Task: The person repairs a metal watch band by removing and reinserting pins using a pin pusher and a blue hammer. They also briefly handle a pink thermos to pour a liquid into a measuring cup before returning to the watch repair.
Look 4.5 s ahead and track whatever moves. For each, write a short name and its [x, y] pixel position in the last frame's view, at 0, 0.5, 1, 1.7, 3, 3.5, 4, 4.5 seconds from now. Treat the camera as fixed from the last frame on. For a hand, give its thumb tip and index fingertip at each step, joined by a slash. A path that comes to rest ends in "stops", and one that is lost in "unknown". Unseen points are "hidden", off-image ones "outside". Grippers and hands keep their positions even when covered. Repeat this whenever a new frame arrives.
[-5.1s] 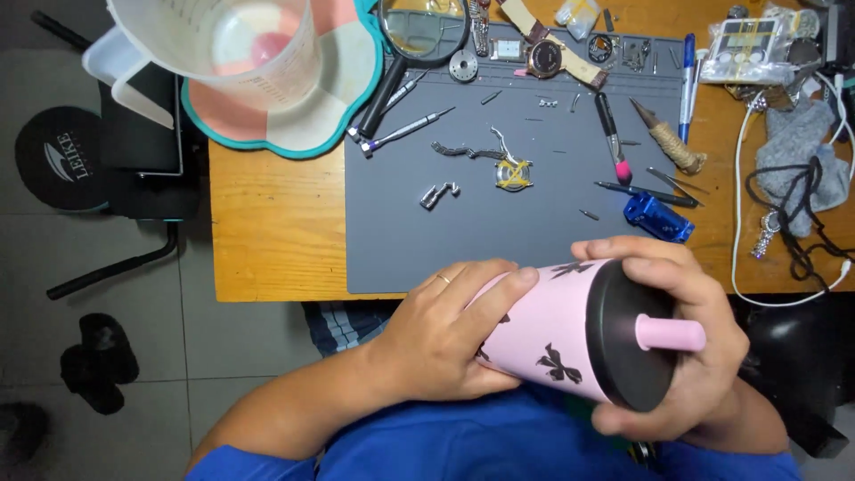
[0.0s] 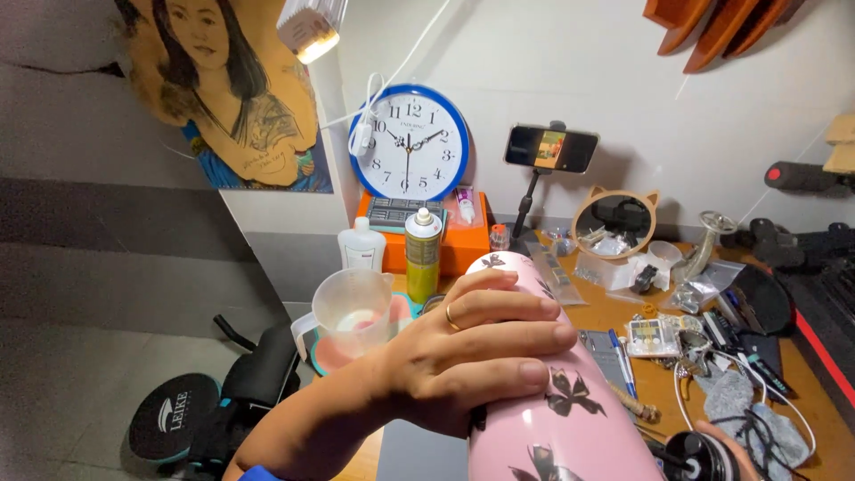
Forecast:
pink thermos with black bows: [548, 387] [541, 432] [553, 448] [572, 472] hidden hidden hidden hidden
black thermos lid with pink straw: [697, 458] [712, 467] outside [628, 462] hidden hidden hidden hidden
long metal watch band with clasp: hidden hidden [482, 391] [482, 391] [482, 391] [482, 391] [482, 391] [503, 374]
left hand: [508, 391]/[541, 374] outside/[518, 364] outside/[540, 400] outside/[561, 424] outside [462, 425]/[465, 402] [493, 403]/[483, 381] [498, 380]/[489, 379]

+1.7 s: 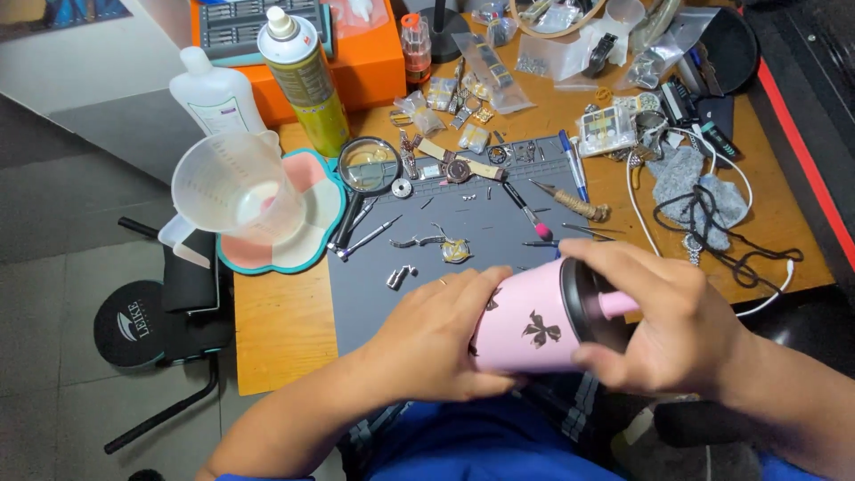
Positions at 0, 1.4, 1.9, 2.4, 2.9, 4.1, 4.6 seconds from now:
long metal watch band with clasp: [422, 240] [422, 240] [422, 240] [422, 240] [444, 213] [472, 278] [488, 273]
left hand: [513, 381]/[512, 275] [497, 360]/[506, 329] [404, 289]/[403, 263] [438, 248]/[422, 228] [439, 221]/[429, 223] [440, 271]/[440, 275] [443, 262]/[458, 257]

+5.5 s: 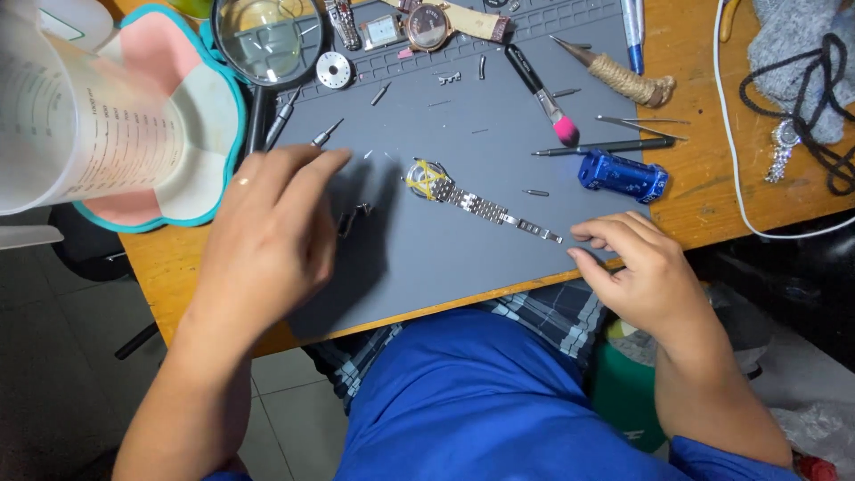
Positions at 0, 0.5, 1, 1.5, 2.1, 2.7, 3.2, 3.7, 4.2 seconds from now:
long metal watch band with clasp: [501, 215] [485, 213] [468, 227] [428, 205] [433, 202] [433, 213] [432, 226] [424, 222] [424, 220]
short metal watch band piece: [354, 218] [360, 210] [380, 245] [421, 242] [414, 213] [405, 241] [380, 236] [371, 228] [391, 180]
left hand: [316, 201]/[344, 150] [358, 248]/[329, 201] [370, 251]/[374, 251] [406, 243]/[419, 244] [426, 201]/[426, 212] [433, 245]/[408, 260] [396, 241]/[386, 248] [384, 231]/[375, 236] [393, 197]/[380, 199]
right hand: [574, 249]/[576, 232] [564, 246]/[566, 239] [537, 279]/[527, 268] [455, 228]/[448, 199] [451, 213]/[446, 209] [450, 240]/[452, 218] [454, 242]/[437, 213] [458, 242]/[437, 198] [459, 244]/[453, 215]

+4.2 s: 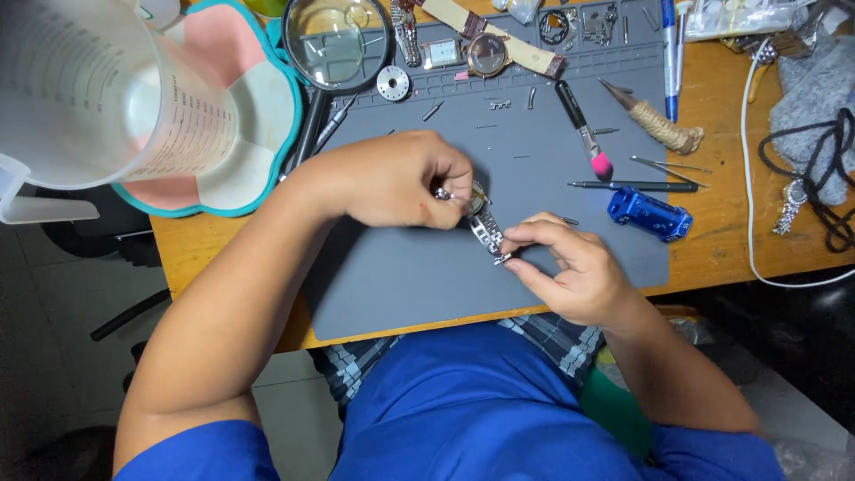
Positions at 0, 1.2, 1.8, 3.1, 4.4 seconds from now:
long metal watch band with clasp: [490, 238] [483, 229] [482, 225] [487, 228] [520, 225]
short metal watch band piece: [444, 194] [453, 177] [447, 172] [457, 181] [490, 216]
left hand: [457, 212]/[444, 212] [451, 197]/[446, 199] [447, 194]/[448, 200] [456, 199]/[457, 207] [498, 208]/[487, 217]
right hand: [505, 262]/[505, 234] [499, 243]/[495, 245] [486, 247]/[494, 234] [489, 239]/[492, 238] [508, 219]/[497, 225]

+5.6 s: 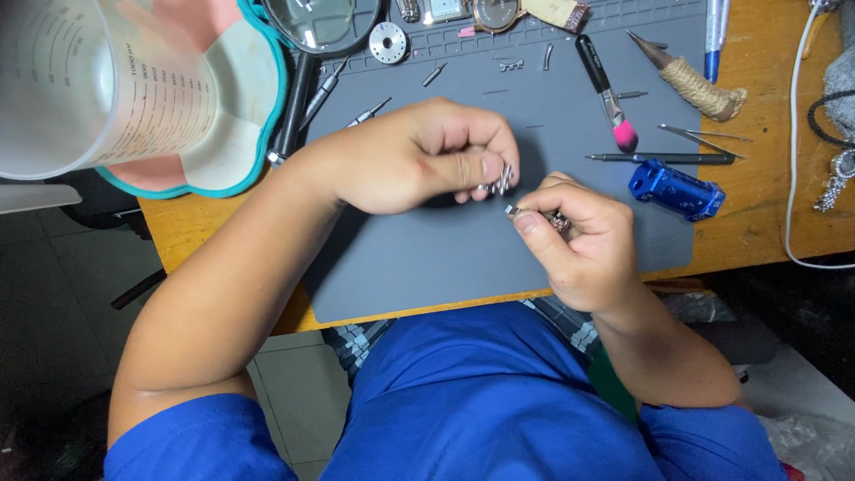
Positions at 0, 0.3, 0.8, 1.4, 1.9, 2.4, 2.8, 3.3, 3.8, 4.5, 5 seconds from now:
long metal watch band with clasp: [545, 218] [550, 213] [512, 204] [507, 200] [526, 191] [524, 212] [532, 210] [523, 216] [532, 225] [523, 226] [532, 228]
short metal watch band piece: [502, 180] [421, 127] [451, 154] [488, 186] [507, 184] [502, 202] [487, 182] [512, 210] [521, 223] [515, 228] hidden
left hand: [497, 161]/[500, 185] [394, 48]/[415, 119] [453, 121]/[449, 185] [445, 161]/[511, 167] [475, 186]/[506, 182] [489, 214]/[484, 207] [475, 166]/[517, 138] [511, 228]/[536, 188] [518, 237]/[562, 197] [512, 235]/[546, 196] [493, 231]/[529, 195]
right hand: [520, 207]/[515, 222] [529, 206]/[523, 216] [514, 203]/[509, 216] [514, 203]/[502, 206] [527, 198]/[516, 199] [528, 219]/[516, 216] [540, 206]/[526, 215] [528, 215]/[519, 231] [537, 223]/[524, 239] [526, 220]/[517, 207] [546, 218]/[544, 154]

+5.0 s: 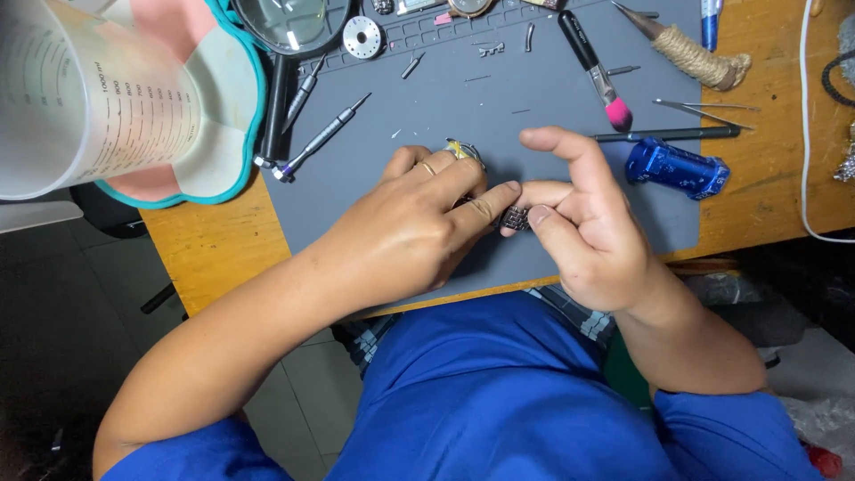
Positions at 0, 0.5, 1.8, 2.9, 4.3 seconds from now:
long metal watch band with clasp: [518, 218] [521, 211] [495, 213] [505, 209] [507, 210]
left hand: [479, 224]/[512, 184] [481, 219]/[509, 177] [479, 218]/[484, 207] [486, 227]/[515, 191] [497, 222]/[500, 201]
right hand: [532, 207]/[527, 139] [509, 221]/[537, 127] [496, 215]/[500, 207] [501, 212]/[516, 208] [514, 204]/[514, 209]

